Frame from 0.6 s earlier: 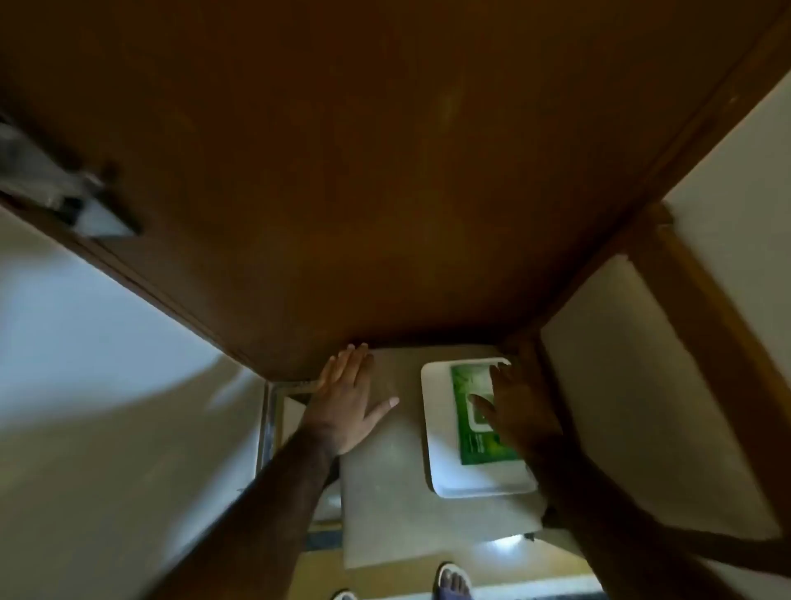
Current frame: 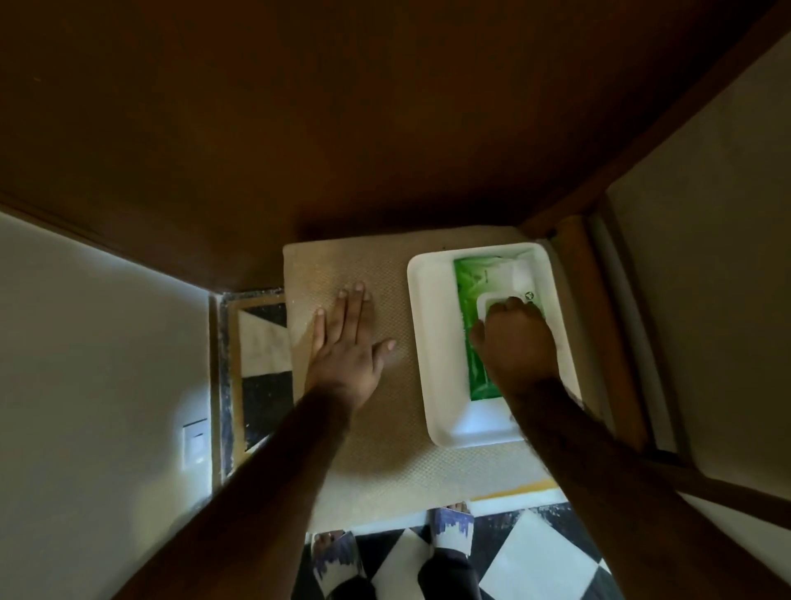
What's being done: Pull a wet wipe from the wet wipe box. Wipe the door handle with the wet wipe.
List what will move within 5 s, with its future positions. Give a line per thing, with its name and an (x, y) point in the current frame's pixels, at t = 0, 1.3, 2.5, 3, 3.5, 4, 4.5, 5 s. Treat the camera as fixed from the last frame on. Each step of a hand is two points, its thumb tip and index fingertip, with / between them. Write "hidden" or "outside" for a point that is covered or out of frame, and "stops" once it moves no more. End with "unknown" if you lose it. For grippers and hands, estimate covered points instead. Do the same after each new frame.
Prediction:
green wet wipe pack with white flip lid: (497, 324) (521, 328) hidden hidden hidden hidden hidden hidden
left hand: (390, 337)/(364, 291) (502, 295)/(500, 298) unknown
right hand: (486, 346)/(505, 346) (555, 314)/(546, 306) unknown

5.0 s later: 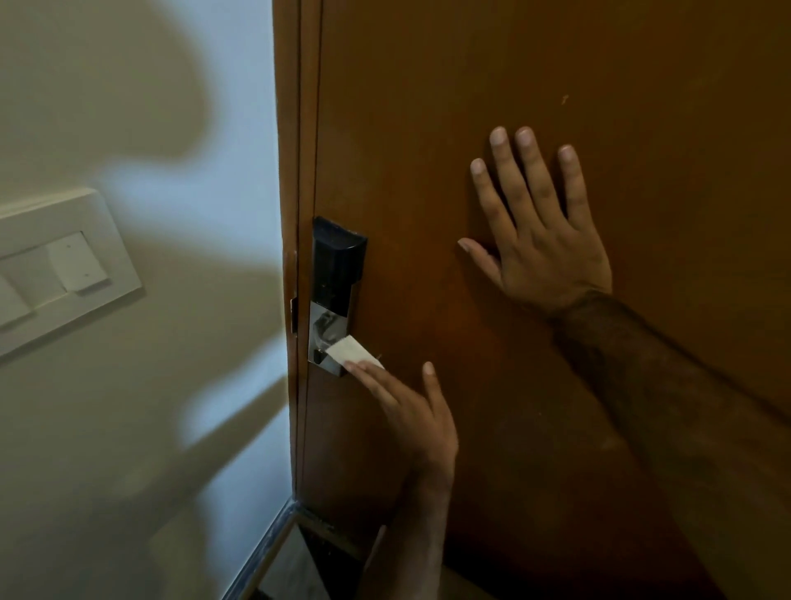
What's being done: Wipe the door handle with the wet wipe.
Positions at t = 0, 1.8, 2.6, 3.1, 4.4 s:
white wet wipe: (352, 354) (343, 359) (343, 351) (339, 388) (428, 522)
left hand: (427, 361)/(360, 356) (403, 365)/(354, 360) (405, 356)/(344, 348) (345, 398)/(339, 387) (407, 505)/(431, 502)
right hand: (468, 233)/(488, 151) (467, 234)/(488, 150) (467, 233)/(489, 150) (469, 232)/(490, 149) (450, 501)/(438, 488)

